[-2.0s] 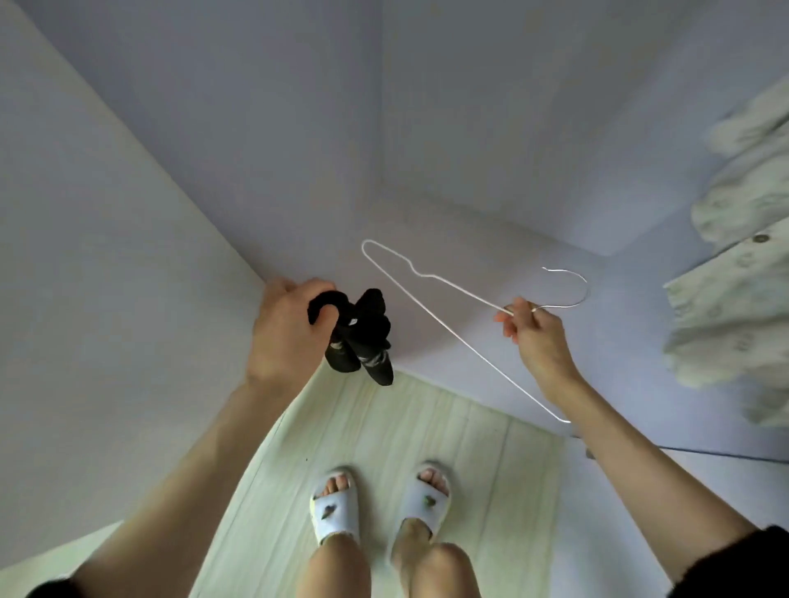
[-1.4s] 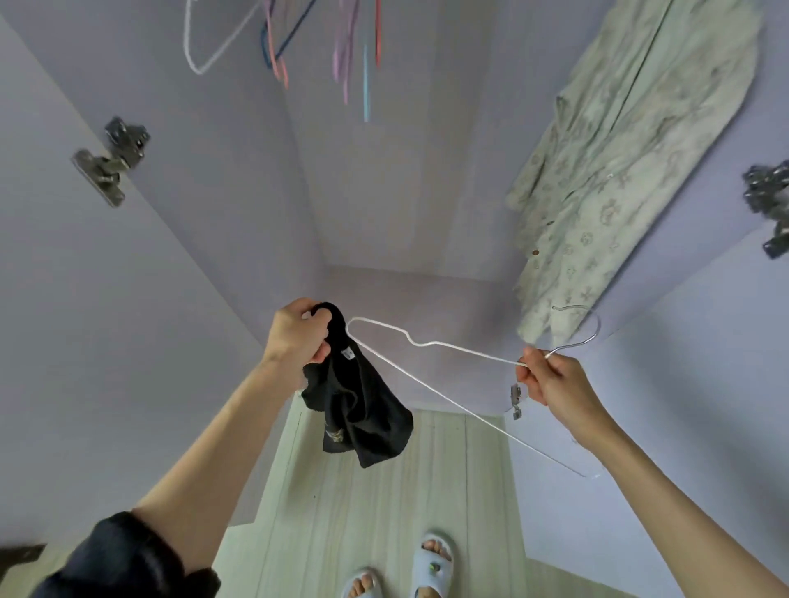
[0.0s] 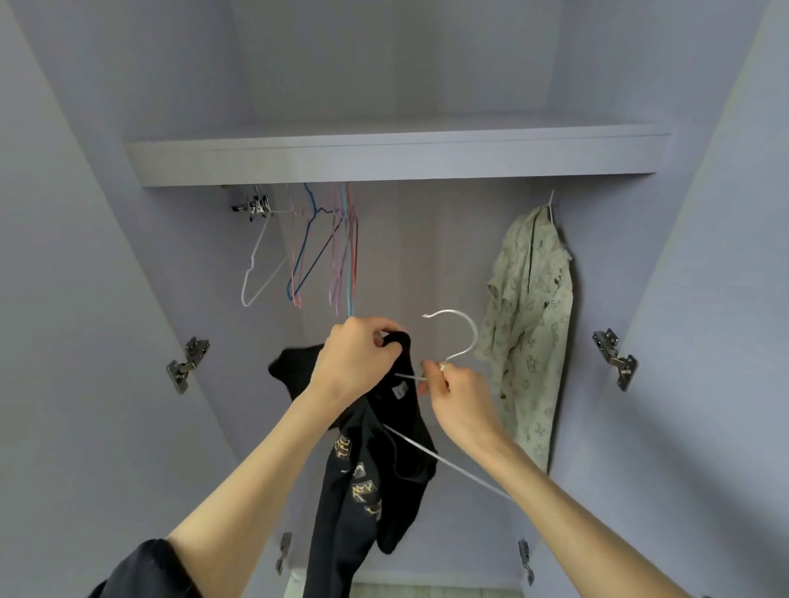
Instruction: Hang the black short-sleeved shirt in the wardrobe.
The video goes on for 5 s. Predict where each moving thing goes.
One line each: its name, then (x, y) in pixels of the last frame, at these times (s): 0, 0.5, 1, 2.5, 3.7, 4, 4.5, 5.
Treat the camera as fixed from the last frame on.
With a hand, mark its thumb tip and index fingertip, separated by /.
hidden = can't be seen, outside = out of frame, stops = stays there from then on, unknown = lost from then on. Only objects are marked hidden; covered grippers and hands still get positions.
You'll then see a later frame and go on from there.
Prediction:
black short-sleeved shirt with gold print: (364, 456) (410, 438) (366, 451) (434, 443) (475, 451) (476, 434) (476, 314) (505, 267)
white wire hanger: (419, 401) (442, 377) (404, 337) (440, 323) (487, 349) (489, 329) (487, 237) (518, 205)
left hand: (391, 335)/(403, 322) (398, 338)/(407, 335) (337, 308)/(350, 301) (285, 347)/(299, 340) (385, 354)/(395, 352) (406, 335)/(417, 321) (402, 215)/(438, 166) (396, 206)/(441, 167)
right hand: (427, 358)/(421, 389) (455, 344)/(458, 339) (439, 441)/(456, 431) (524, 334)/(522, 335) (501, 354)/(495, 361) (516, 344)/(508, 351) (503, 273)/(493, 270) (516, 212)/(513, 212)

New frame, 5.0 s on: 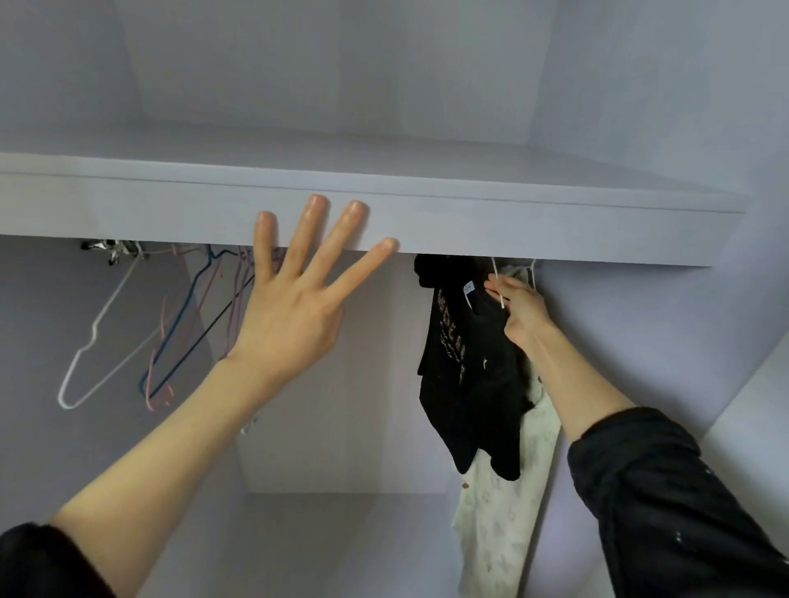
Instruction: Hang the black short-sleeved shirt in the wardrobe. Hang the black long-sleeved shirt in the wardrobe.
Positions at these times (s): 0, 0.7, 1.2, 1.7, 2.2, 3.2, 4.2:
black short-sleeved shirt with gold print: (475, 364) (510, 392) (502, 372) stops
white wire hanger: (496, 281) (531, 277) stops
left hand: (308, 279)/(378, 229) (323, 303)/(371, 238) (199, 482)/(209, 426) unknown
right hand: (490, 279)/(485, 277) (533, 310)/(543, 295) (287, 445)/(286, 395) unknown

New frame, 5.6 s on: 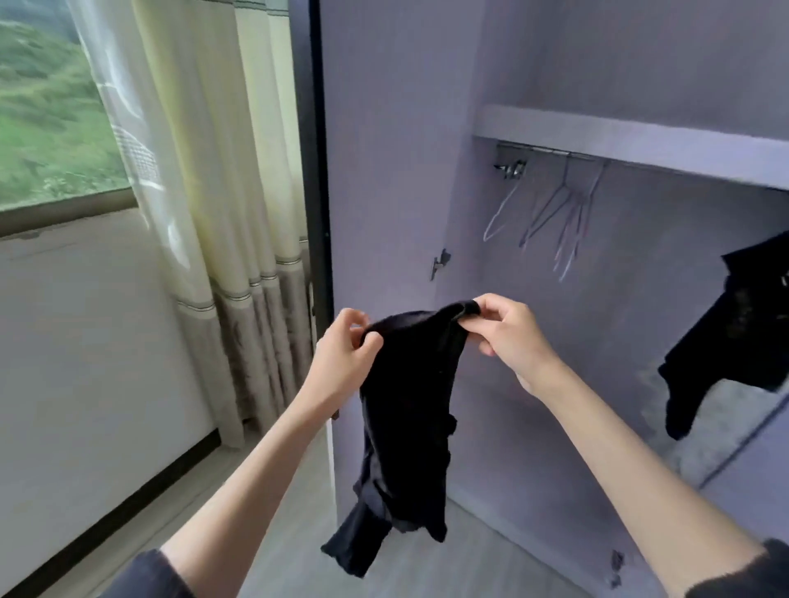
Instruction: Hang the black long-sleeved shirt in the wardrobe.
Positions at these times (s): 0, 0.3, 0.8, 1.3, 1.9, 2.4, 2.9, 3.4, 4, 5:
black long-sleeved shirt: (407, 419) (492, 423) (547, 389) (555, 351) (559, 317) (560, 326) (566, 335) (543, 337) (516, 311) (538, 344)
coral red plastic hanger: hidden (593, 217) (593, 217) (593, 217) (593, 217) (593, 217) (593, 217) (593, 217) (592, 214) (645, 316)
left hand: (373, 336)/(374, 332) (483, 306)/(478, 309) (527, 299)/(534, 294) (484, 296)/(488, 295) (526, 262)/(528, 266) (491, 273)/(494, 275) (530, 253)/(539, 250) (508, 268)/(515, 263) (520, 247)/(529, 243) (538, 275)/(544, 272)
right hand: (456, 319)/(456, 321) (527, 344)/(517, 332) (584, 316)/(610, 335) (625, 278)/(633, 285) (666, 268)/(665, 284) (667, 275)/(650, 270) (603, 314)/(633, 323) (607, 305)/(596, 305) (584, 242)/(575, 244) (672, 301)/(651, 310)

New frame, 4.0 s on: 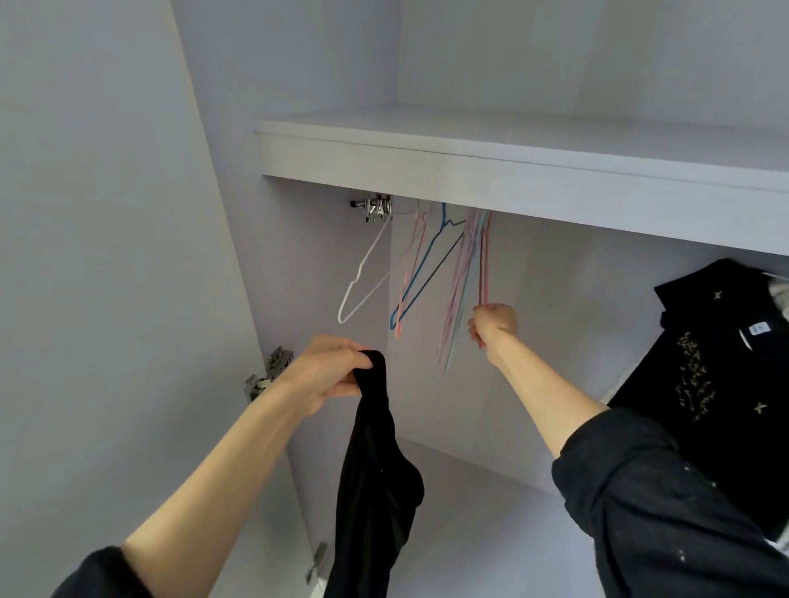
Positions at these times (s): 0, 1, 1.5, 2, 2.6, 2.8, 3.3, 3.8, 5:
black long-sleeved shirt: (374, 481) (426, 531) (435, 576) (446, 545) (451, 536) (430, 522) (439, 510) (462, 508) (651, 524)
coral red plastic hanger: (483, 277) (581, 451) (590, 516) (565, 509) (549, 456) (483, 430) (456, 420) (469, 394) (712, 401)
left hand: (365, 366)/(379, 359) (407, 401)/(413, 403) (432, 421)/(437, 430) (503, 436)/(508, 421) (466, 388)/(480, 381) (407, 378)/(424, 374) (367, 401)/(392, 391) (406, 360)/(418, 358) (618, 286)/(706, 235)
right hand: (479, 314)/(467, 318) (613, 407)/(587, 428) (604, 465)/(620, 516) (587, 419)/(544, 476) (498, 570)/(501, 524) (554, 533)/(568, 532) (570, 446)/(582, 452) (556, 404)/(549, 406) (697, 413)/(674, 398)

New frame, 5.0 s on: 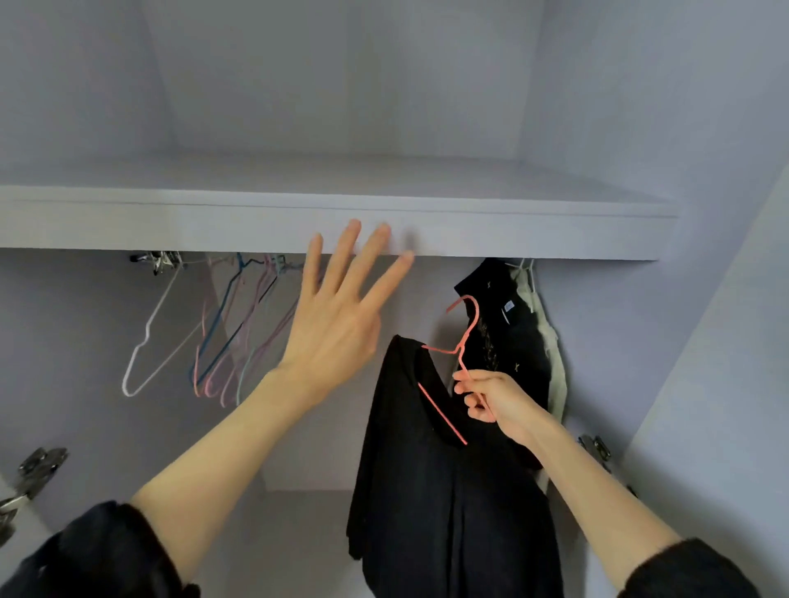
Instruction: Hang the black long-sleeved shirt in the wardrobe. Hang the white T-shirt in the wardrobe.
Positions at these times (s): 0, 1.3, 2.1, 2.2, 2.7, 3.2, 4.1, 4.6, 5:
black long-sleeved shirt: (450, 493) (479, 391) stops
coral red plastic hanger: (454, 376) (502, 296) (509, 291) stops
left hand: (350, 301)/(395, 249) (345, 294)/(386, 224) (222, 510)/(229, 444) outside/(97, 568) unknown
right hand: (464, 386)/(450, 378) (499, 287)/(491, 284) (393, 407)/(384, 386) (291, 491)/(278, 469) unknown

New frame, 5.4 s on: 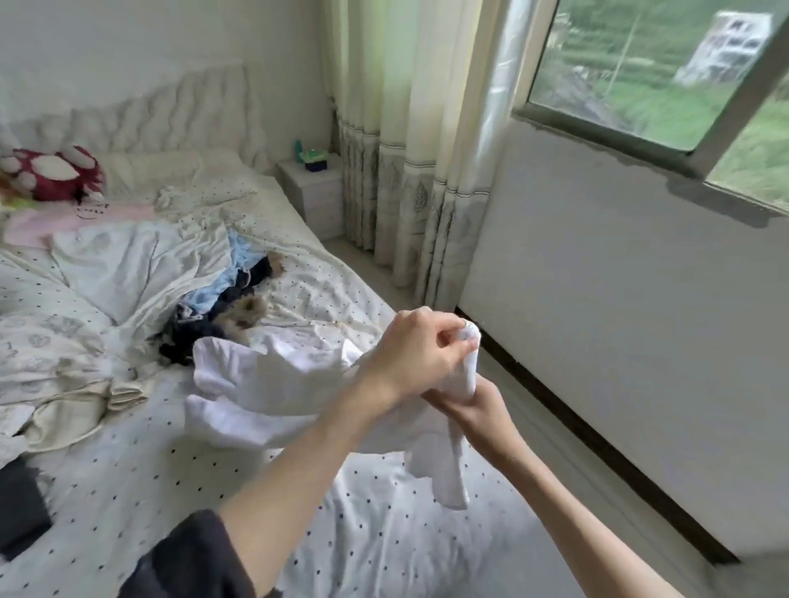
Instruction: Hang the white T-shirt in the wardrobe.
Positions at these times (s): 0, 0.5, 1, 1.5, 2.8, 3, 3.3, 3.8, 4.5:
white T-shirt with bear patches: (327, 395) (576, 517) outside hidden hidden hidden hidden hidden hidden
left hand: (474, 336)/(465, 342) (759, 450)/outside outside unknown
right hand: (421, 392)/(425, 384) (763, 506)/(759, 521) outside unknown

